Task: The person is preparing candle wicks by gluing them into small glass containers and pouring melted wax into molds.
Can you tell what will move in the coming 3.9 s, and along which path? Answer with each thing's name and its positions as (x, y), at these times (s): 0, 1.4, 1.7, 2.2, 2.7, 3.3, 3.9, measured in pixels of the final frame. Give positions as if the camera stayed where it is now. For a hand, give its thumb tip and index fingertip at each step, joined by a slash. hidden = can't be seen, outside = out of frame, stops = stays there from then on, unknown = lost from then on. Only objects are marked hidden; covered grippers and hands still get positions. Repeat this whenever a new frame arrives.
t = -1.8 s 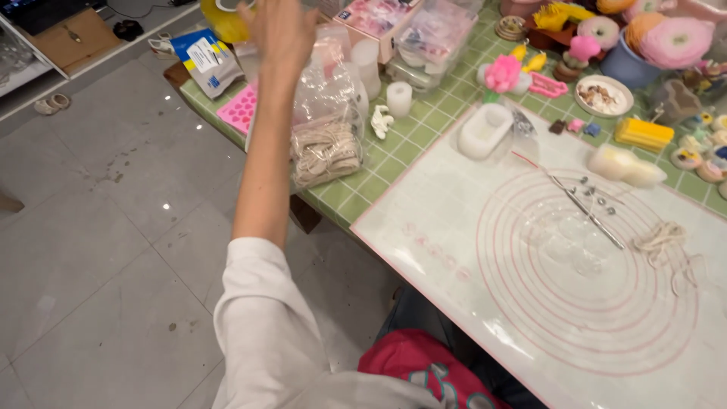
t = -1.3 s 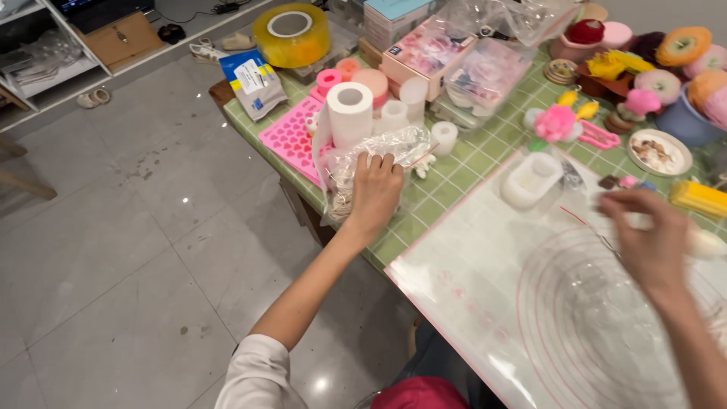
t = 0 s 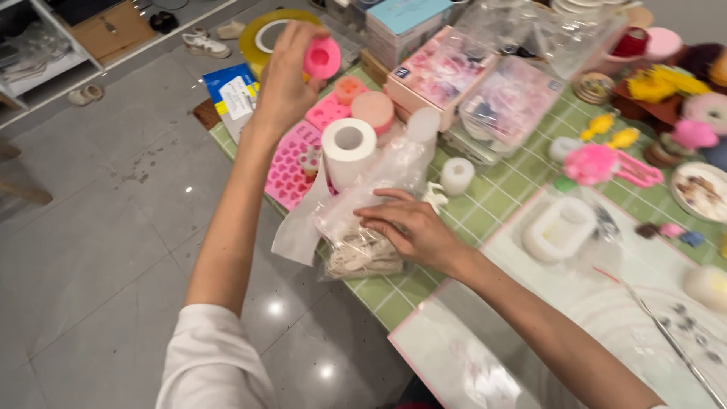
round pink silicone mold: (321, 58) (523, 186) stops
large clear zip bag: (375, 182) (327, 121) stops
left hand: (323, 84)/(322, 36) outside outside outside outside outside outside
right hand: (368, 228)/(360, 217) outside outside outside outside outside outside

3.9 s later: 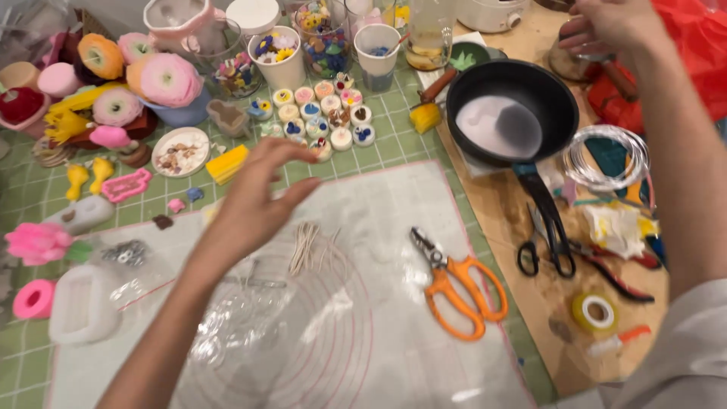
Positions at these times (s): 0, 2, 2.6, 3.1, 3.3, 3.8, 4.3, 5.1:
round pink silicone mold: (34, 300) (34, 300) (48, 285) (44, 292) (37, 295) (36, 296) (23, 307) (45, 301)
glass pouring cup with wooden handle: hidden hidden (81, 154) (49, 218) (67, 211) (104, 204) (84, 238) (8, 264)
left hand: (318, 189)/(314, 166) (14, 305)/(11, 300) (59, 293)/(5, 292) (63, 293)/(6, 295) (57, 297)/outside (58, 297)/outside (42, 306)/outside (67, 303)/outside
right hand: (574, 7)/(567, 20) (358, 12)/(353, 27) (138, 153)/(147, 173) (107, 210)/(117, 227) (125, 209)/(135, 227) (159, 203)/(165, 220) (138, 231)/(140, 242) (58, 257)/(66, 266)

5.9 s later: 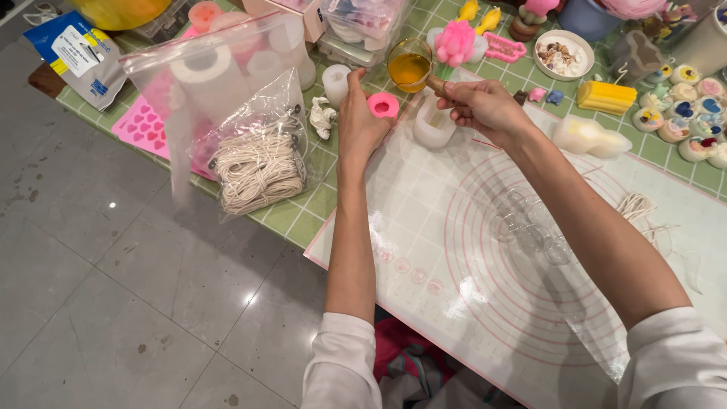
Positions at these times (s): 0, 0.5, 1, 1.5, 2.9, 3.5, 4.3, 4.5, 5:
left hand: (394, 122)/(362, 70) (400, 118)/(361, 64) (393, 115)/(356, 64) (393, 113)/(356, 65) (399, 109)/(357, 66) (401, 105)/(357, 65) (394, 110)/(357, 65) (395, 110)/(358, 65) (399, 103)/(360, 65)

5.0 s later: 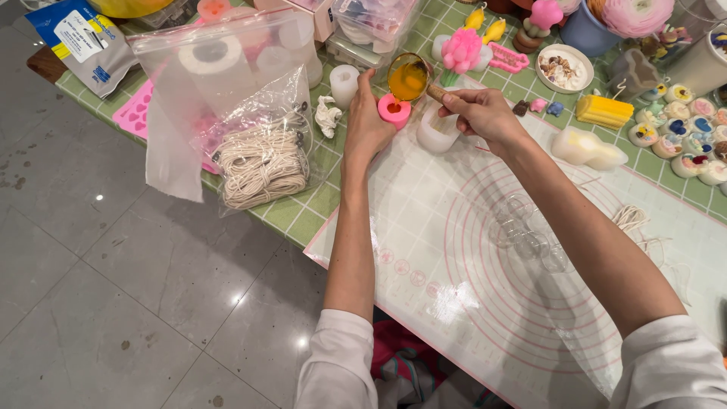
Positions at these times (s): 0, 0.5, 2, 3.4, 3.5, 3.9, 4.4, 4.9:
round pink silicone mold: (394, 110) (395, 109) (393, 110) (336, 130) stops
glass pouring cup with wooden handle: (409, 77) (408, 77) (408, 73) outside outside outside outside outside
left hand: (408, 108)/(370, 68) (408, 113)/(369, 69) (412, 110)/(369, 67) outside outside outside outside outside
right hand: (446, 97)/(438, 98) (446, 97)/(438, 98) (448, 90)/(438, 100) outside outside outside outside outside

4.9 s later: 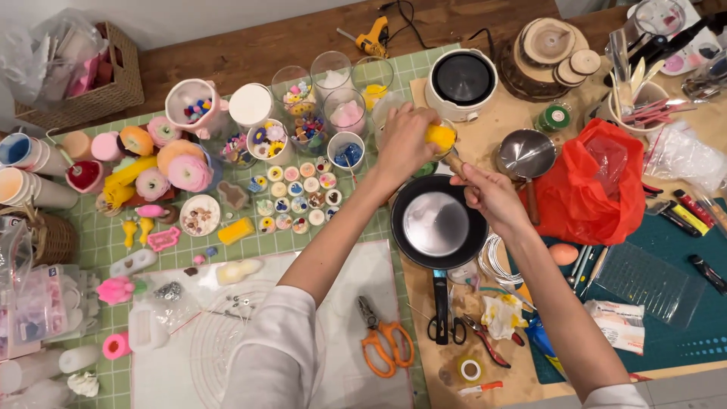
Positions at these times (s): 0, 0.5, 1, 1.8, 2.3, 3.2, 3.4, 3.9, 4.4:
glass pouring cup with wooden handle: (441, 139) (445, 136) (464, 79) (463, 68) (449, 81) hidden hidden hidden hidden
small yellow wax chunk: (440, 137) (445, 138) (464, 78) (463, 69) (449, 80) hidden hidden hidden hidden
left hand: (436, 150)/(436, 125) (432, 138)/(440, 130) (394, 153)/(393, 147) (372, 164)/(374, 159) (313, 250)/(313, 245) outside outside (177, 333)/(177, 333) (159, 322)/(182, 322)
right hand: (467, 167)/(456, 175) (472, 162)/(459, 173) (479, 102)/(468, 107) (480, 91)/(476, 108) (418, 206)/(429, 205) (444, 340)/(441, 355) (454, 334)/(466, 324) (340, 346)/(341, 339) (334, 277)/(336, 276)

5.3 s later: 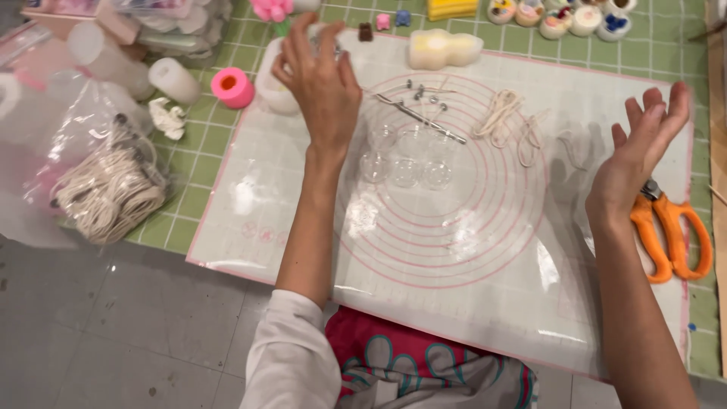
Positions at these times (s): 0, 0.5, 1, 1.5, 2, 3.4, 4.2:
left hand: (344, 56)/(339, 24) (283, 69)/(229, 41) (297, 71)/(240, 57) (372, 87)/(348, 53) (397, 98)/(390, 54) (302, 117)/(302, 84) (193, 61)/(171, 26)
right hand: (656, 115)/(679, 90) (592, 121)/(606, 99) (590, 112)/(610, 91) (598, 99)/(612, 78) (597, 105)/(605, 87) (558, 148)/(545, 128) (495, 79)/(481, 93)

